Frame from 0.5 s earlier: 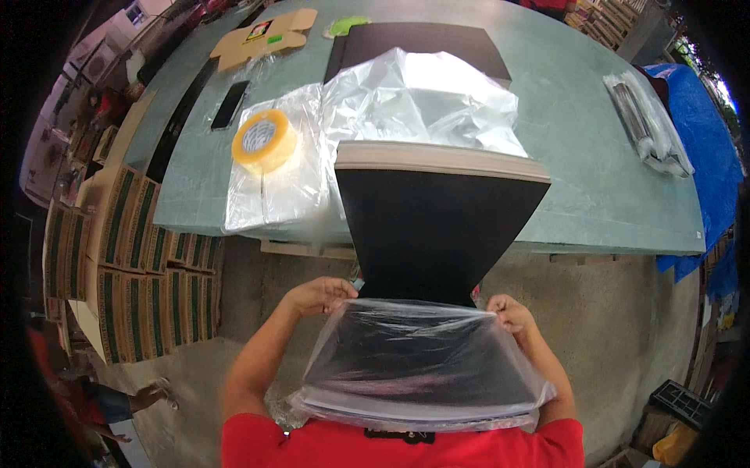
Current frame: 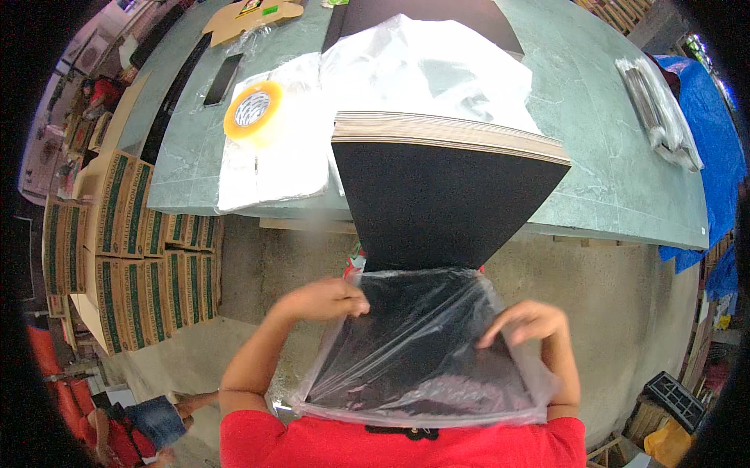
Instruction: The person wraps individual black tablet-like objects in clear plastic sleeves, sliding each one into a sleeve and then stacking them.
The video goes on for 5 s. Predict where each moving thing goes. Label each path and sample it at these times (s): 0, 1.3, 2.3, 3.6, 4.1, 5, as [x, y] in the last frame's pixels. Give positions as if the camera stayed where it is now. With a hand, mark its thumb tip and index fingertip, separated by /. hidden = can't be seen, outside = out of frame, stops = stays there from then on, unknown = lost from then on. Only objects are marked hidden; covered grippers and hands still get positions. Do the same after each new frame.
clear plastic sleeve: [422, 349] [569, 310] [415, 340] [429, 354] stops
clear plastic sleeve: hidden [452, 71] [426, 54] [439, 235] [432, 265] [423, 242]
left hand: [362, 299]/[361, 297] [468, 16]/[453, 16] [434, 5]/outside [414, 225]/[400, 205] [240, 222]/[242, 218] [356, 211]/[351, 198]
right hand: [504, 331]/[483, 325] [643, 408]/[645, 408] [434, 327]/[419, 310] [477, 245]/[482, 246] [557, 245]/[543, 243] [529, 234]/[520, 239]

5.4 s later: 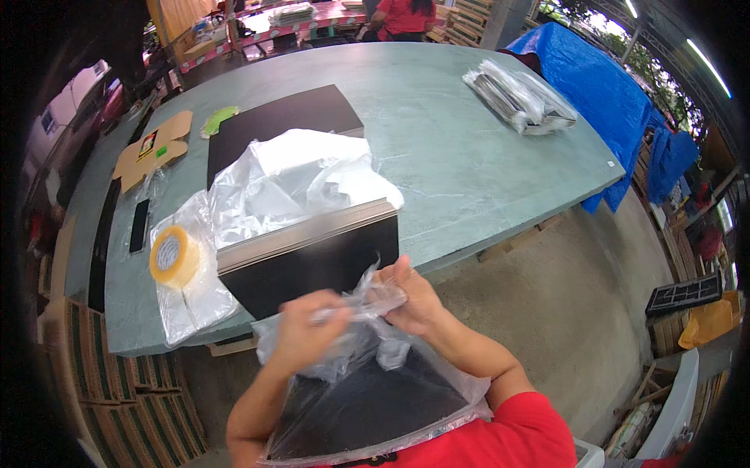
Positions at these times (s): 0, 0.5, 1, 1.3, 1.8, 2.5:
clear plastic sleeve: [346, 328] [280, 330] [371, 307] [366, 304] [314, 321] [300, 307]
left hand: [346, 313]/[342, 310] [318, 316]/[318, 320] [277, 304]/[277, 287] [304, 361]/[302, 357] [278, 366]/[270, 360] [225, 341]/[228, 299]
right hand: [406, 258]/[384, 290] [344, 299]/[348, 279] [420, 289]/[400, 307] [437, 316]/[428, 308] [418, 312]/[401, 303] [441, 268]/[412, 243]

